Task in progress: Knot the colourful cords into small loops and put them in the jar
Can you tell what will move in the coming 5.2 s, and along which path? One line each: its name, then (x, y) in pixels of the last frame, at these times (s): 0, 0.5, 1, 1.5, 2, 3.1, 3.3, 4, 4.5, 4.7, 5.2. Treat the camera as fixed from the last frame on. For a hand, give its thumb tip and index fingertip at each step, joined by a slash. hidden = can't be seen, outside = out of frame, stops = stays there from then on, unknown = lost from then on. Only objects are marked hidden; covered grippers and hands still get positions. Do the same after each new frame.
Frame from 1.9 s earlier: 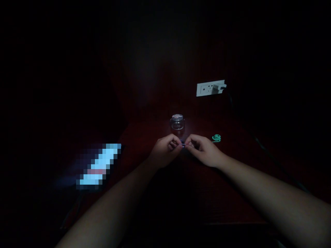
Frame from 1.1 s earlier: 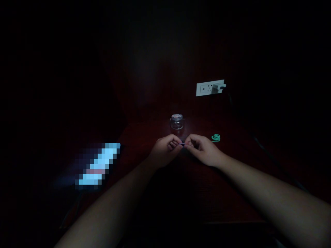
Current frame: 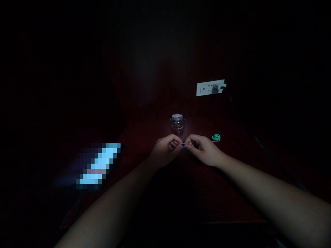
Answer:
right hand: (186, 147)/(187, 149) (186, 147)/(187, 149) (186, 147)/(186, 148) (186, 147)/(187, 148) (188, 143)/(187, 144) (184, 148)/(187, 152) (184, 147)/(187, 151) (185, 145)/(187, 150) (186, 146)/(184, 143) (186, 146)/(185, 146) (186, 145)/(186, 147)

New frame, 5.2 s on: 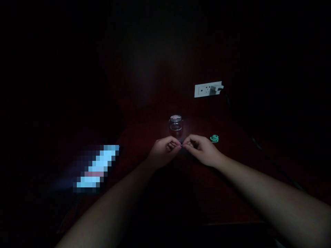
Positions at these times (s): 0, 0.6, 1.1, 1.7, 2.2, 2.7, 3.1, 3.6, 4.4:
right hand: (184, 147)/(184, 148) (186, 142)/(184, 139) (183, 146)/(182, 144) (183, 147)/(183, 145) (184, 146)/(186, 149) (185, 144)/(187, 147) (184, 146)/(185, 149) (183, 150)/(183, 148) (184, 149)/(188, 150)

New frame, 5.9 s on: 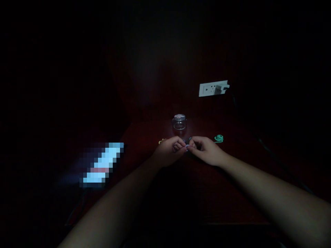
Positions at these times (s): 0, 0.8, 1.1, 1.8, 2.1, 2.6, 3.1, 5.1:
purple cord loop: (187, 147) (186, 147) (187, 147) (187, 147) (186, 146) (186, 146) (183, 140) hidden
clear jar: (179, 125) (179, 125) (179, 125) (179, 125) (179, 125) (179, 125) (179, 125) (170, 123)
round jar lid: (179, 116) (179, 116) (179, 116) (179, 116) (179, 116) (179, 116) (179, 116) (170, 114)
left hand: (187, 150)/(186, 149) (185, 148)/(184, 148) (184, 148)/(184, 148) (185, 149)/(185, 148) (184, 147)/(184, 146) (183, 145)/(184, 145) (180, 139)/(180, 139) (169, 135)/(154, 120)
right hand: (187, 149)/(191, 151) (187, 150)/(193, 152) (188, 150)/(189, 148) (188, 149)/(191, 151) (187, 149)/(192, 151) (188, 148)/(191, 150) (193, 138)/(195, 139) (164, 116)/(172, 112)

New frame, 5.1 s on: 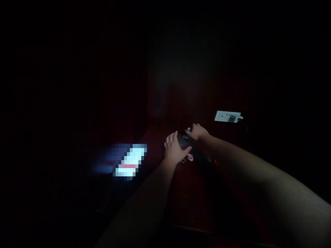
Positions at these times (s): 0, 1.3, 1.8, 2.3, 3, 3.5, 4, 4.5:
clear jar: (188, 137) (224, 217) (220, 203) (217, 199) (215, 198) (214, 194) stops
round jar lid: (189, 130) (233, 208) (223, 191) (223, 189) (225, 177) (257, 182) (252, 185) (252, 185)
left hand: (190, 148)/(178, 132) (229, 239)/(225, 199) (226, 229)/(220, 186) (225, 222)/(216, 185) (224, 224)/(215, 183) (224, 221)/(214, 179) (219, 218)/(215, 180) (220, 219)/(216, 181)
right hand: (184, 130)/(191, 128) (238, 225)/(218, 199) (216, 196)/(219, 189) (230, 210)/(207, 172) (238, 199)/(220, 175) (253, 190)/(253, 176) (246, 173)/(244, 160) (233, 167)/(223, 159)

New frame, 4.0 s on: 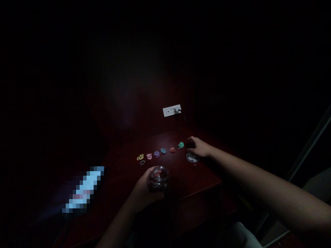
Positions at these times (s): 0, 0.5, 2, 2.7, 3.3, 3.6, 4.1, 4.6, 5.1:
clear jar: (158, 180) (159, 180) (159, 180) (158, 181) (156, 175) (161, 168) (158, 166) stops
bunch of green cord loops: (181, 145) (179, 144) hidden (181, 142) (156, 154) (160, 150) (163, 147) (161, 149) (162, 151)
left hand: (163, 197)/(161, 169) (164, 197)/(161, 169) (164, 197)/(161, 170) (164, 200)/(159, 170) (166, 190)/(156, 165) (169, 181)/(161, 161) (164, 182)/(160, 156) (165, 178)/(161, 156) (165, 177)/(162, 156)
right hand: (188, 151)/(187, 141) (183, 150)/(177, 147) (183, 150)/(182, 148) (182, 145)/(180, 146) (153, 158)/(154, 157) (157, 155)/(158, 153) (160, 150)/(160, 149) (158, 154)/(157, 152) (159, 156)/(158, 155)

